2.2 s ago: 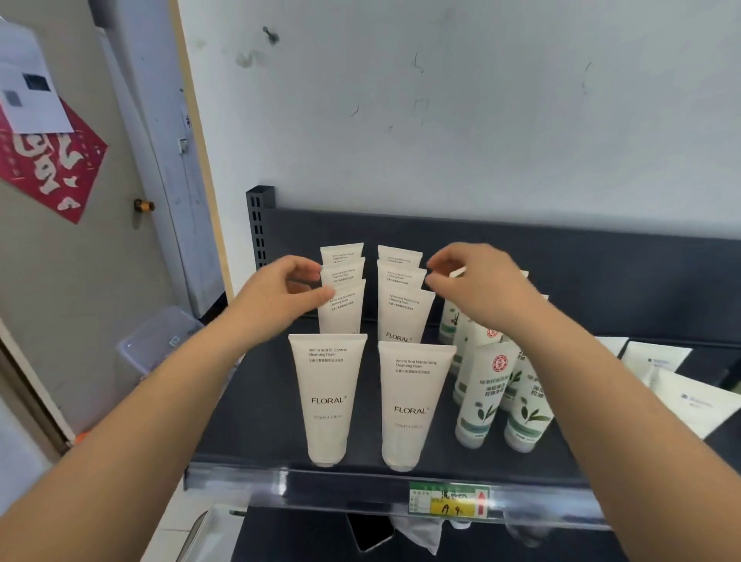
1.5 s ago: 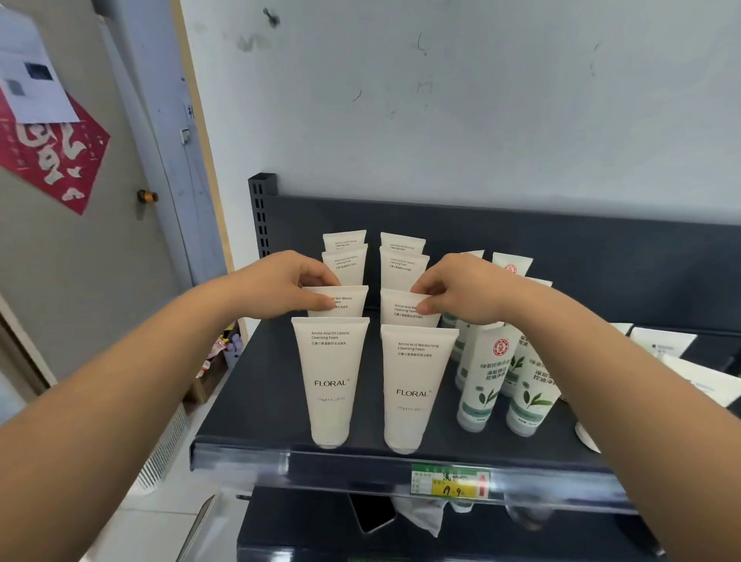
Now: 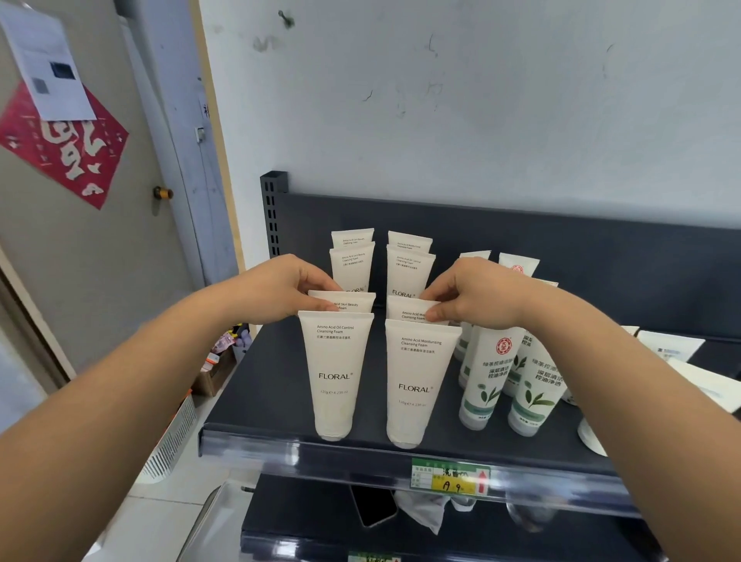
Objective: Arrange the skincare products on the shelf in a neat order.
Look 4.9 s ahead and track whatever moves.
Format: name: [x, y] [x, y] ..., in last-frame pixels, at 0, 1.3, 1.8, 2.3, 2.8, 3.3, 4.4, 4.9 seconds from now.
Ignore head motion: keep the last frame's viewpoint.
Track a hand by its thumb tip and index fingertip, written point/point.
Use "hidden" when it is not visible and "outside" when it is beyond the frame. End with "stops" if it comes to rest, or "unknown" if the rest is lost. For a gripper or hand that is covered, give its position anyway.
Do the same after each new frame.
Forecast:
white FLORAL cleanser tube: [352, 267] [350, 268] [357, 279] [351, 283] stops
white FLORAL cleanser tube: [409, 272] [404, 274] [412, 283] stops
white FLORAL cleanser tube: [352, 236] [352, 236] [352, 236] [352, 236] [352, 236] [352, 236] [351, 252] [355, 260]
white FLORAL cleanser tube: [410, 241] [410, 241] [410, 241] [410, 241] [410, 241] [410, 241] [402, 255] [409, 263]
left hand: [338, 307]/[350, 298] [351, 249]/[349, 228] [345, 272]/[363, 265] [337, 285]/[362, 277] [337, 285]/[356, 275] [337, 285]/[356, 274] [335, 240]/[350, 234] [335, 253]/[356, 250]
right hand: [423, 313]/[412, 307] [418, 261]/[419, 242] [432, 267]/[427, 274] [440, 282]/[433, 291] [435, 281]/[423, 285] [431, 280]/[420, 284] [422, 244]/[415, 237] [429, 257]/[418, 258]

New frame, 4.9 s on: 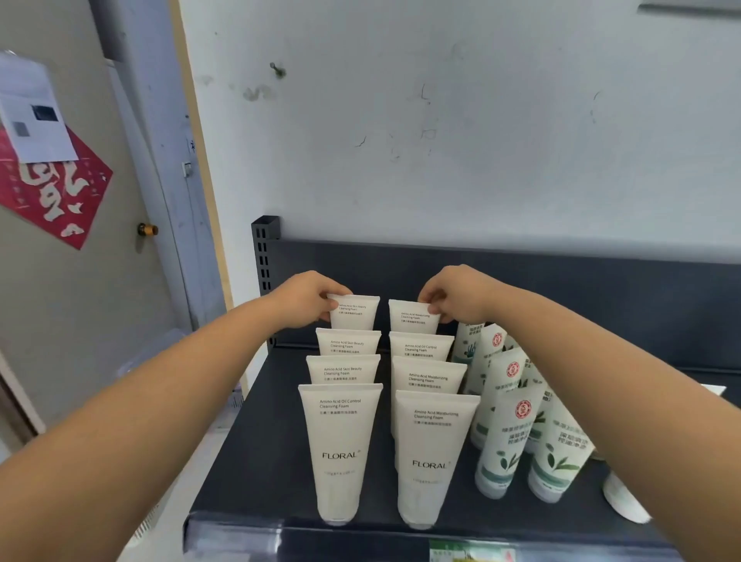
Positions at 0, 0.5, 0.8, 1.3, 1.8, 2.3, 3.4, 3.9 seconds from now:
green tea cleanser tube: [507, 442] [507, 442] [507, 442] [507, 442] [507, 442] [507, 442] [513, 459] [523, 471]
green tea cleanser tube: [560, 454] [560, 454] [560, 454] [560, 454] [560, 454] [560, 454] [584, 466] [592, 480]
left hand: [332, 304]/[354, 300] [328, 320]/[352, 313] [325, 319]/[349, 310] [327, 319]/[349, 309] [316, 295]/[335, 276] [476, 326]/[494, 297] [533, 406]/[513, 406] [547, 422]/[532, 415]
right hand: [432, 307]/[420, 306] [436, 317]/[421, 319] [434, 318]/[418, 317] [430, 317]/[413, 317] [474, 303]/[463, 290] [576, 361]/[560, 354] [594, 411]/[566, 402] [601, 427]/[575, 419]

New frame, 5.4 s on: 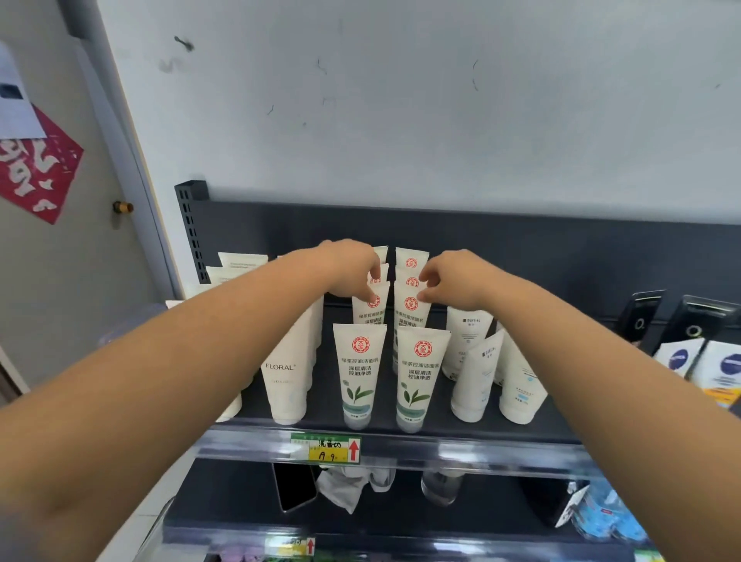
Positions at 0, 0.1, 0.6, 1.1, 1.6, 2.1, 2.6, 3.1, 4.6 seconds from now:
green tea cleanser tube: [369, 306] [370, 305] [368, 310] [369, 312] [370, 312] [370, 314] [369, 313] [368, 316] [359, 318]
green tea cleanser tube: [411, 307] [411, 306] [414, 313] [415, 317] [417, 316] [417, 317] [417, 317] [424, 320] [424, 320]
green tea cleanser tube: [381, 272] [381, 272] [381, 272] [381, 272] [381, 272] [381, 272] [381, 272] [381, 272] [370, 298]
green tea cleanser tube: [409, 277] [409, 277] [409, 277] [409, 277] [409, 277] [409, 277] [409, 277] [409, 277] [414, 302]
left hand: [379, 298]/[378, 275] [375, 300]/[380, 276] [366, 312]/[375, 297] [363, 319]/[374, 309] [363, 320]/[374, 315] [361, 324]/[375, 319] [363, 323]/[374, 319] [365, 322]/[370, 318] [361, 306]/[370, 300]
right hand: [417, 296]/[420, 283] [416, 300]/[420, 302] [421, 312]/[414, 306] [426, 317]/[422, 320] [426, 322]/[420, 319] [427, 321]/[421, 321] [426, 320]/[423, 320] [419, 284]/[419, 289] [422, 303]/[421, 309]

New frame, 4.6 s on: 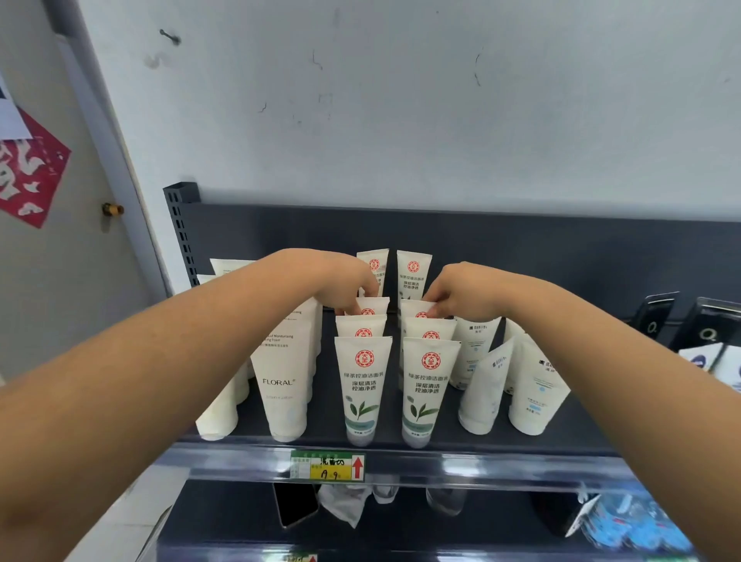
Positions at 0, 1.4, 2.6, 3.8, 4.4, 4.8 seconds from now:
green tea cleanser tube: [374, 265] [371, 274] [373, 289] stops
green tea cleanser tube: [412, 275] [411, 274] [413, 290] [419, 295] stops
left hand: [362, 315]/[371, 308] [371, 259]/[373, 248] [361, 284]/[367, 284] [357, 301]/[363, 299] [357, 295]/[362, 294] [363, 290]/[370, 285]
right hand: [427, 311]/[426, 316] [428, 253]/[424, 258] [428, 276]/[420, 281] [436, 286]/[426, 290] [433, 286]/[425, 290] [452, 280]/[441, 276]

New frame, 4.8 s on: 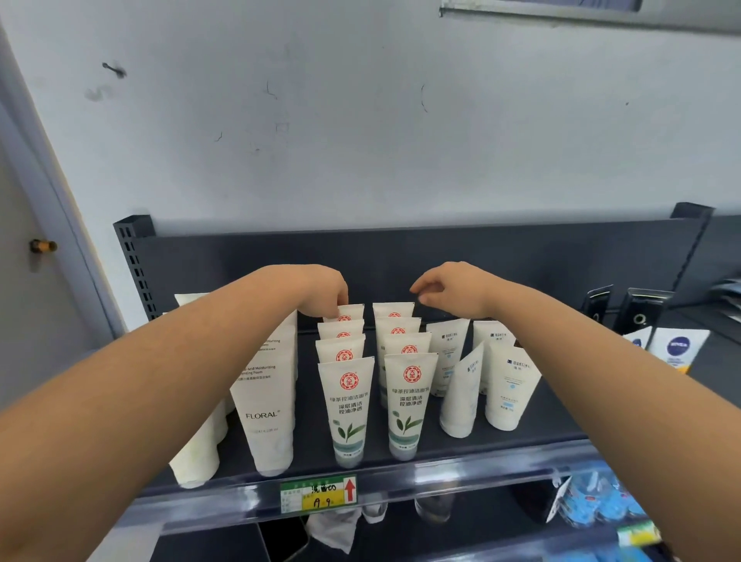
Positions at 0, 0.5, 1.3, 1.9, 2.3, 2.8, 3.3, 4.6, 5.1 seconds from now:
small white tube with blue logo: [462, 393] [462, 393] [475, 394] [482, 389] [484, 393] [495, 403] stops
small white tube with blue logo: [511, 387] [511, 387] [517, 386] [517, 385] [531, 394] [545, 399] [559, 400] [567, 395] [567, 395]
small white tube with blue logo: [446, 350] [446, 350] [446, 350] [446, 350] [446, 350] [446, 350] [446, 350] [455, 345] [462, 344]
small white tube with blue logo: [492, 336] [492, 336] [492, 336] [492, 336] [492, 336] [492, 336] [492, 336] [495, 348] [514, 344]
left hand: [338, 312]/[344, 305] [424, 301]/[425, 287] [466, 343]/[473, 353] [474, 351]/[475, 341] [477, 353]/[481, 348] [489, 361]/[495, 358] [491, 361]/[497, 358] [457, 329]/[455, 316] [454, 322]/[459, 324]
right hand: [422, 294]/[411, 290] [484, 312]/[470, 307] [531, 352]/[508, 343] [531, 355]/[511, 342] [544, 358]/[521, 348] [557, 364]/[535, 355] [569, 366]/[547, 361] [513, 325]/[497, 320] [540, 323]/[527, 336]

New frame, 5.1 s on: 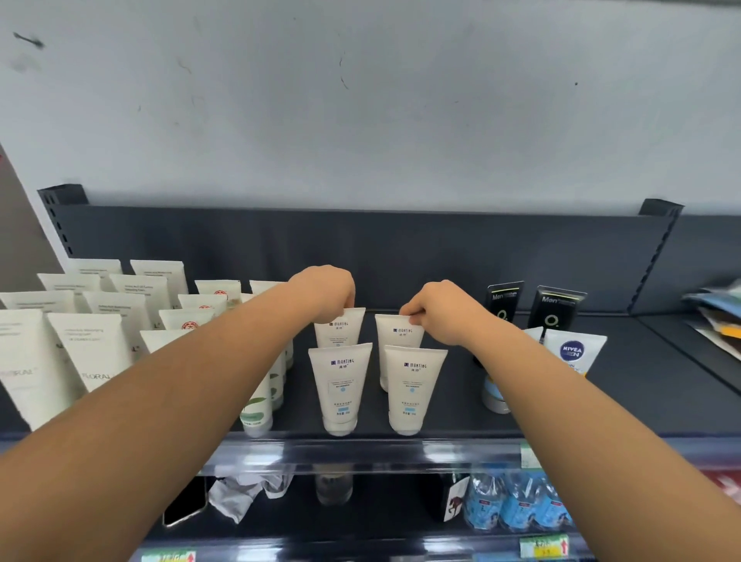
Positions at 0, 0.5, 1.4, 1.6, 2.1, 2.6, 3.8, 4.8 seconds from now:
small white tube with blue logo: [398, 334] [407, 335] [408, 334] [408, 334] [416, 337] stops
white and orange NIVEA tube: [501, 386] [501, 386] [501, 386] [501, 386] [501, 386] [501, 386] [567, 379] [617, 395]
white and orange NIVEA tube: [573, 352] [573, 352] [573, 352] [573, 352] [573, 352] [573, 352] [614, 381] [666, 395]
left hand: [334, 305]/[345, 309] [340, 312]/[355, 318] [342, 315]/[357, 325] [340, 318]/[353, 332] [357, 310]/[364, 303] [439, 314]/[439, 298] [502, 346]/[506, 330] [528, 361]/[535, 345]
right hand: [420, 314]/[410, 326] [427, 321]/[415, 330] [431, 325]/[417, 338] [431, 325]/[414, 337] [438, 323]/[416, 329] [473, 312]/[450, 301] [585, 347]/[567, 327] [614, 363]/[583, 341]

